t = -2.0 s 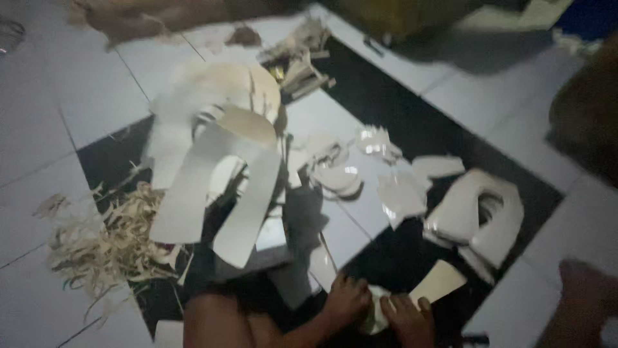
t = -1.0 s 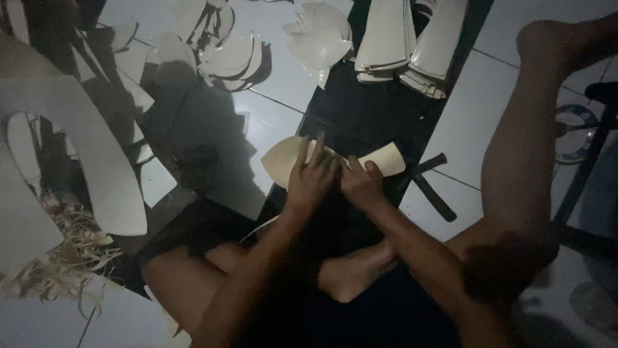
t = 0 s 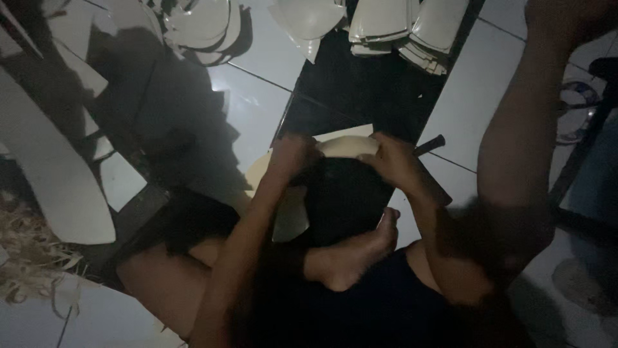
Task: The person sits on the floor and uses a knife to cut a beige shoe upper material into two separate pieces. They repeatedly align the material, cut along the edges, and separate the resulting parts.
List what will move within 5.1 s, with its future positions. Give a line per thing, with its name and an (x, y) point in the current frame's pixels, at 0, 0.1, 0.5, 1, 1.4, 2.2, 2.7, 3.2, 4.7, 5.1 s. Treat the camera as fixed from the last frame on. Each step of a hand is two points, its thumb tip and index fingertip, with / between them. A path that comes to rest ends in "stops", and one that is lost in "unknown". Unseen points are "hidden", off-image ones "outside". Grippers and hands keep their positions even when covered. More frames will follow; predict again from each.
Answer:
beige U-shaped shoe upper: (323, 150) (325, 149) (321, 146) (319, 146) (318, 144) (306, 144) (310, 143) (325, 144) (316, 131) (345, 125)
left hand: (318, 153)/(315, 146) (323, 155)/(316, 145) (329, 155)/(319, 139) (326, 154)/(315, 142) (326, 152)/(314, 145) (294, 144)/(285, 139) (301, 147)/(283, 134) (310, 147)/(313, 135) (328, 179)/(294, 156) (309, 146)/(306, 138)
right hand: (358, 158)/(367, 147) (359, 155)/(364, 144) (363, 152)/(367, 138) (365, 153)/(369, 144) (342, 156)/(337, 152) (325, 152)/(315, 147) (325, 159)/(323, 135) (366, 152)/(373, 129) (331, 139)/(343, 114) (356, 143)/(366, 146)

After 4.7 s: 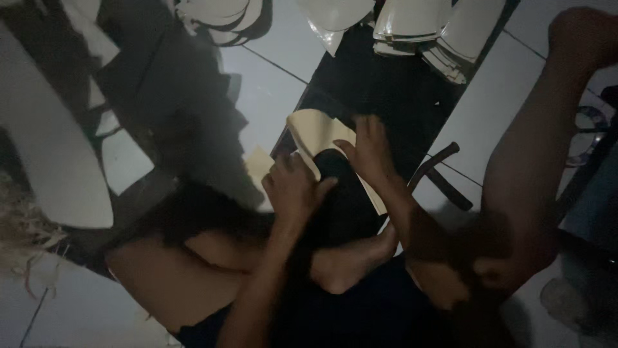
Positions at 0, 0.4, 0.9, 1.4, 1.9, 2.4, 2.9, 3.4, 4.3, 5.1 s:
beige U-shaped shoe upper: (323, 133) (354, 130) (346, 132) (338, 134) (334, 131) (346, 141) (364, 145) (361, 141) (362, 153) (355, 155)
left hand: (332, 184)/(299, 157) (317, 149)/(314, 140) (321, 141)/(312, 138) (331, 151)/(310, 148) (319, 147)/(303, 145) (312, 164)/(313, 155) (332, 142)/(331, 142) (335, 144)/(329, 141) (294, 170)/(287, 163) (261, 172)/(253, 159)
right hand: (337, 143)/(351, 118) (362, 149)/(370, 152) (355, 158)/(359, 155) (351, 157)/(353, 150) (336, 151)/(330, 149) (347, 146)/(366, 123) (363, 159)/(366, 156) (358, 153)/(360, 149) (327, 153)/(317, 153) (293, 179)/(285, 180)

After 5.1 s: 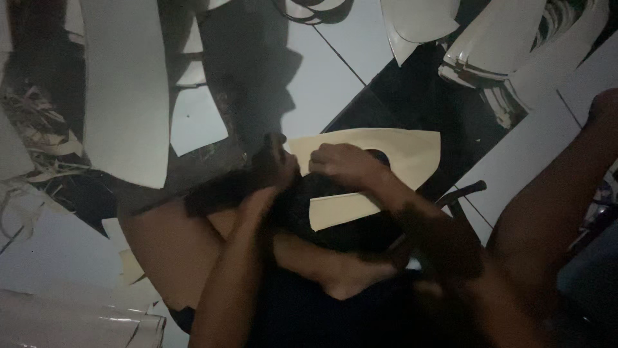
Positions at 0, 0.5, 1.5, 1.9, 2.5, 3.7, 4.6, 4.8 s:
beige U-shaped shoe upper: (394, 159) (407, 157) (399, 167) (392, 142) (396, 118) (396, 94) (391, 87) (387, 85)
small dark hammer: (460, 211) (460, 211) (468, 214) (449, 211) (417, 207) (379, 213) (442, 132) (449, 104)
left hand: (289, 153)/(281, 138) (343, 163)/(347, 140) (325, 151)/(329, 130) (333, 173)/(331, 157) (362, 216)/(364, 209) (345, 200)/(338, 202) (384, 178)/(384, 177) (383, 178)/(381, 176)
right hand: (325, 169)/(317, 168) (355, 155)/(355, 133) (460, 239)/(471, 202) (445, 227)/(455, 203) (398, 199)/(400, 188) (369, 204)/(364, 191) (419, 115)/(421, 114) (424, 100)/(427, 100)

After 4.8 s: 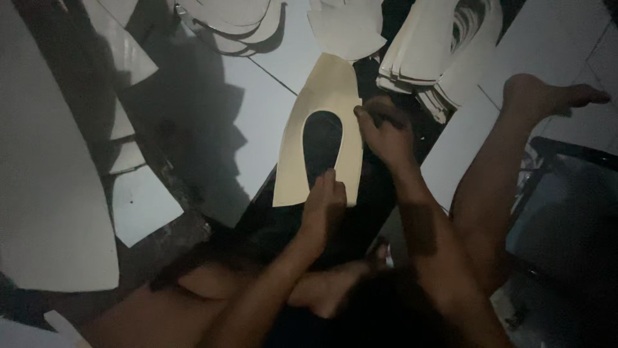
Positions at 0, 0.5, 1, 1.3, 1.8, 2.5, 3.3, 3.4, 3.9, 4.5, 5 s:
beige U-shaped shoe upper: (326, 100) (329, 97) (328, 96) (328, 95) (345, 99) (350, 117) (353, 107) (356, 109) (356, 156) stops
small dark hammer: (384, 114) (387, 114) (393, 120) (388, 200) (407, 226) (374, 207) (376, 211) (396, 176) (382, 200) (370, 193) (370, 184)
left hand: (336, 189)/(335, 187) (337, 195)/(336, 188) (340, 191)/(337, 181) (338, 191)/(332, 164) (340, 187)/(336, 175) (332, 221)/(333, 185) (320, 203)/(320, 176) (333, 207)/(324, 179) (302, 194)/(295, 191) (334, 198)/(341, 176) (333, 196)/(335, 184)
right hand: (362, 114)/(365, 112) (362, 114)/(367, 112) (370, 123)/(374, 120) (373, 194)/(369, 186) (390, 220)/(388, 209) (354, 205)/(349, 193) (360, 215)/(356, 195) (372, 172)/(373, 163) (358, 191)/(357, 183) (352, 182)/(352, 172) (421, 114)/(429, 101)

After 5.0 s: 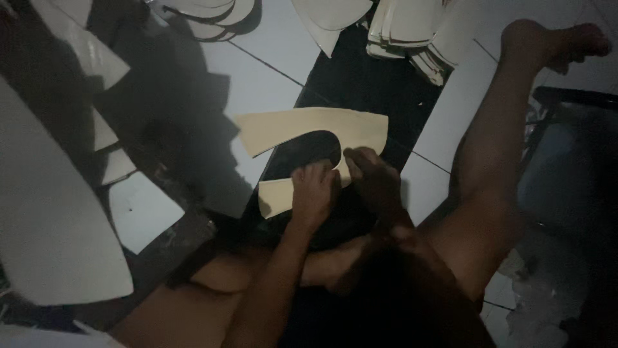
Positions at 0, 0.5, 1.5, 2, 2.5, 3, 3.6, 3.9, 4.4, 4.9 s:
beige U-shaped shoe upper: (351, 137) (361, 142) (362, 153) (362, 182) (363, 182) (370, 184) (374, 188) (370, 193) (369, 188) (363, 185)
small dark hammer: (370, 167) (347, 197) (414, 148) (410, 180) (402, 131) (394, 89) (429, 147) (418, 155) (392, 103) (387, 105)
left hand: (335, 182)/(335, 169) (312, 167)/(318, 157) (333, 175)/(331, 172) (361, 198)/(367, 175) (361, 197)/(360, 173) (363, 197)/(365, 171) (363, 194)/(364, 179) (362, 193)/(365, 166) (360, 193)/(365, 167) (364, 190)/(356, 173)
right hand: (418, 90)/(426, 75) (547, 28)/(605, 48) (380, 147)/(378, 141) (373, 172)/(374, 166) (362, 132)/(362, 126) (340, 100)/(340, 95) (375, 148)/(374, 133) (375, 157)/(374, 143) (354, 117)/(353, 100) (359, 125)/(354, 110)

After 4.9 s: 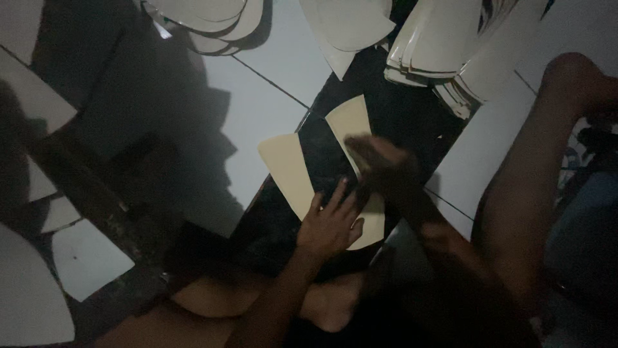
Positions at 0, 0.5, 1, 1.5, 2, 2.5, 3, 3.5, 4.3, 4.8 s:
beige U-shaped shoe upper: (360, 217) (360, 222) (358, 226) (349, 224) (354, 225) (351, 231) (340, 202) (397, 192) (436, 205) (445, 211)
small dark hammer: (374, 157) (395, 168) (397, 213) (417, 253) (449, 257) (467, 250) (503, 282) stops
left hand: (361, 223)/(355, 203) (360, 226)/(359, 200) (361, 225)/(354, 187) (327, 258)/(337, 230) (328, 258)/(333, 236) (336, 240)/(333, 219) (314, 232)/(305, 211) (363, 239)/(345, 209) (448, 266)/(429, 221) (451, 257)/(436, 218)
right hand: (356, 160)/(350, 144) (372, 158)/(368, 144) (373, 197)/(367, 184) (380, 233)/(378, 218) (398, 233)/(398, 214) (415, 221)/(411, 199) (427, 230)/(434, 202) (427, 238)/(419, 220) (455, 238)/(449, 226) (466, 241)/(458, 228)

